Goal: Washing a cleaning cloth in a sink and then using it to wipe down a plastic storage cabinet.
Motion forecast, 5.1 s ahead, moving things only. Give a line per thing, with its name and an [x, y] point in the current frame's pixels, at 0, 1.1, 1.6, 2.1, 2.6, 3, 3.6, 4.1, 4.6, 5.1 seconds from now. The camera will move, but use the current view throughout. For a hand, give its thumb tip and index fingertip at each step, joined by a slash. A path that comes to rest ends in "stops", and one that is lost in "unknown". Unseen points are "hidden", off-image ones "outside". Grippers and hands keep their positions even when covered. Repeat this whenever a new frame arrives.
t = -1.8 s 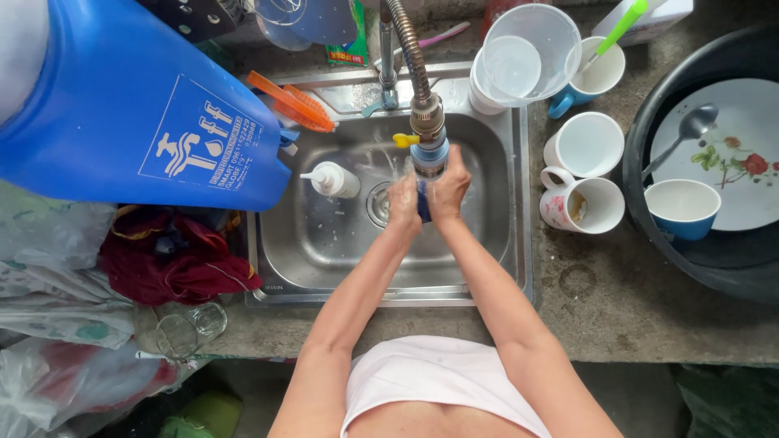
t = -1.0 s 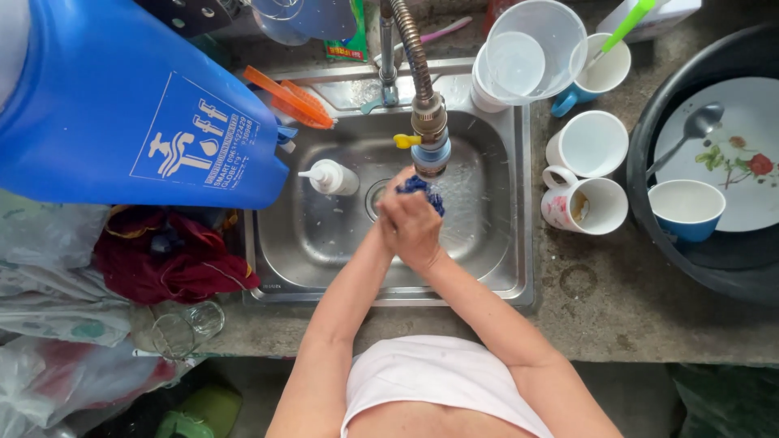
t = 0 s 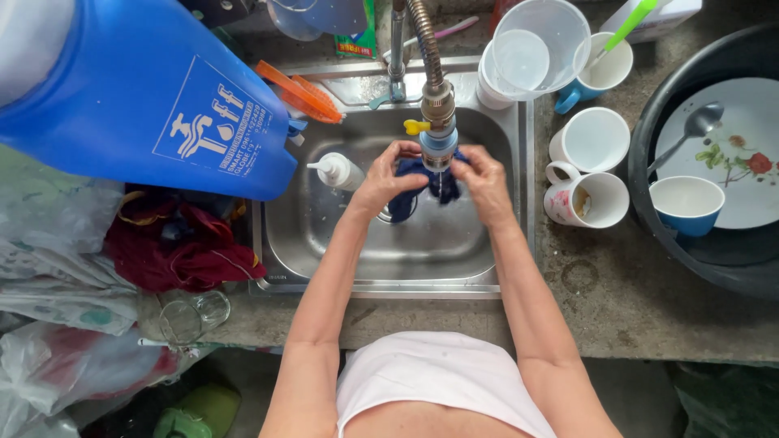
dark blue cleaning cloth: [424, 181] [439, 194] [435, 178] [412, 191] [429, 192] [440, 182] [436, 180] [434, 200] [430, 177] [429, 158]
left hand: [423, 179]/[420, 156] [417, 164]/[438, 171] [403, 163]/[393, 152] [414, 170]/[427, 167] [414, 200]/[402, 170] [432, 191]/[426, 174] [407, 202]/[419, 173] [437, 202]/[457, 197] [454, 206]/[438, 208] [443, 193]/[433, 186]
right hand: [453, 162]/[451, 154] [398, 186]/[406, 181] [444, 160]/[445, 149] [418, 164]/[427, 163] [459, 144]/[462, 151] [457, 165]/[479, 146] [451, 190]/[447, 158] [450, 164]/[451, 156] [415, 162]/[407, 152] [419, 154]/[424, 152]

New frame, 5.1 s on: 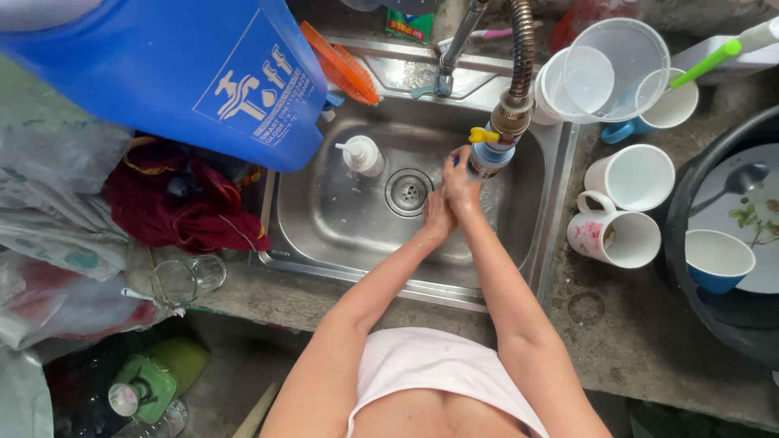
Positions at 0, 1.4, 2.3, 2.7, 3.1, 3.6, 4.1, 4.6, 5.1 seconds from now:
dark blue cleaning cloth: [456, 161] [453, 183] [474, 184] [444, 205] [450, 205] [452, 186] [463, 191] [459, 182] [456, 202]
left hand: [463, 198]/[453, 189] [450, 153]/[458, 169] [457, 197]/[458, 163] [439, 154]/[459, 154] [440, 171]/[450, 178] [446, 196]/[416, 148] [441, 191]/[433, 171] [420, 198]/[429, 165] [455, 182]/[473, 182]
right hand: [448, 155]/[453, 153] [437, 187]/[444, 174] [495, 151]/[505, 142] [472, 167]/[468, 168] [461, 160]/[474, 159] [512, 138]/[511, 155] [511, 187]/[521, 187] [479, 195]/[489, 170] [460, 176]/[469, 175]

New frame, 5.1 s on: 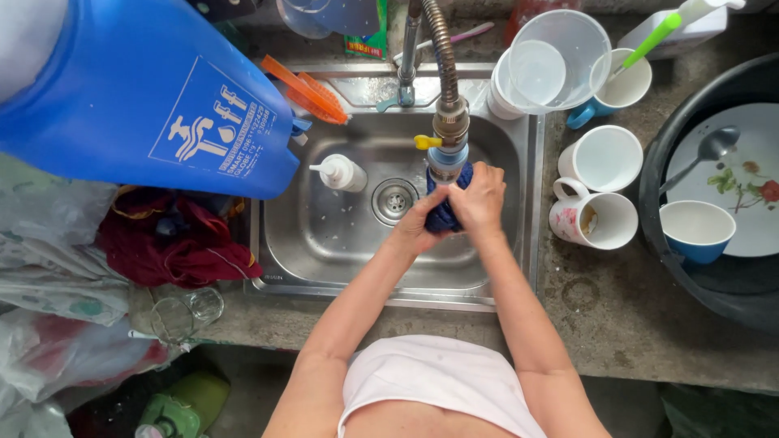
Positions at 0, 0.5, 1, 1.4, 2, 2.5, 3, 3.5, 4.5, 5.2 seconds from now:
dark blue cleaning cloth: [444, 206] [444, 210] [436, 161] [429, 184] [433, 187] [417, 202] [454, 235] [450, 241] hidden [516, 328]
teal faucet handle: [392, 102] [392, 102] [392, 102] [392, 102] [394, 103] [405, 103] [417, 92] stops
left hand: [440, 187]/[459, 184] [442, 229]/[460, 223] [452, 191]/[438, 180] [443, 196]/[419, 160] [376, 105]/[379, 104] [396, 115]/[399, 100] [450, 244]/[473, 245] [472, 265]/[452, 265] [449, 224]/[441, 227] [513, 331]/[516, 309]
right hand: [444, 179]/[454, 177] [453, 176]/[425, 163] [426, 152]/[431, 151] [414, 202]/[426, 164] [422, 193]/[435, 164] [419, 195]/[430, 174] [448, 217]/[451, 199] [426, 218]/[416, 213] [429, 196]/[436, 185] [504, 325]/[538, 319]

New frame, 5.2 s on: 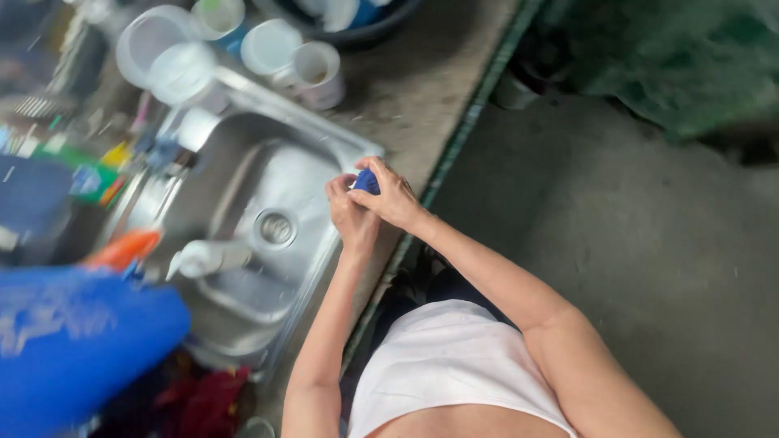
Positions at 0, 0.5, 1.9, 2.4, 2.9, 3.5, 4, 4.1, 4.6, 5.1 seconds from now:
dark blue cleaning cloth: [366, 183] [706, 165] outside outside outside outside outside outside outside outside
left hand: [374, 186]/[355, 176] [689, 196]/[687, 153] outside outside outside outside outside outside outside outside
right hand: [352, 190]/[360, 161] [699, 174]/[729, 157] outside outside outside outside outside outside outside outside

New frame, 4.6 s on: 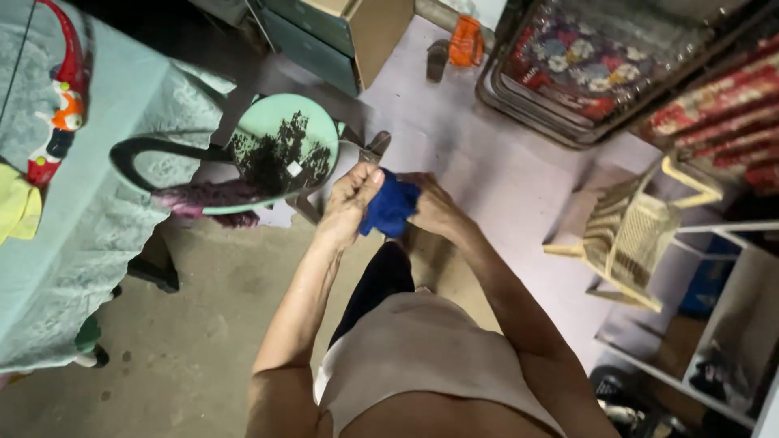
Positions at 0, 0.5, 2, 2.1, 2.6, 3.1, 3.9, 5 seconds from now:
dark blue cleaning cloth: [389, 204] [430, 13] outside outside outside outside outside hidden
red patterned curtain: [724, 116] [724, 116] outside outside outside hidden hidden outside
left hand: [380, 174]/[382, 185] outside/[420, 11] outside outside outside outside outside unknown
right hand: [403, 213]/[400, 177] outside outside outside outside outside outside unknown

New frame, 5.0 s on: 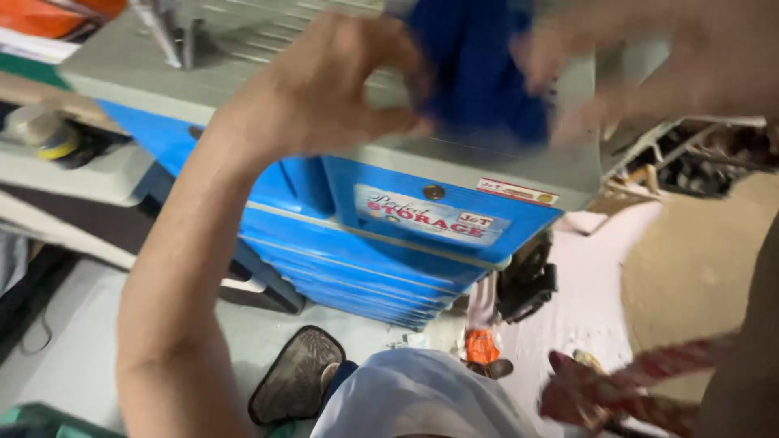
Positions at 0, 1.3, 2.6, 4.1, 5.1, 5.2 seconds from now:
dark blue cleaning cloth: [475, 67] [544, 76] [552, 34] [512, 114] outside outside
left hand: [406, 75]/[396, 53] [391, 94]/[381, 51] [390, 98]/[378, 64] [318, 66]/[302, 7] [328, 65]/[312, 23] [323, 65]/[310, 26]

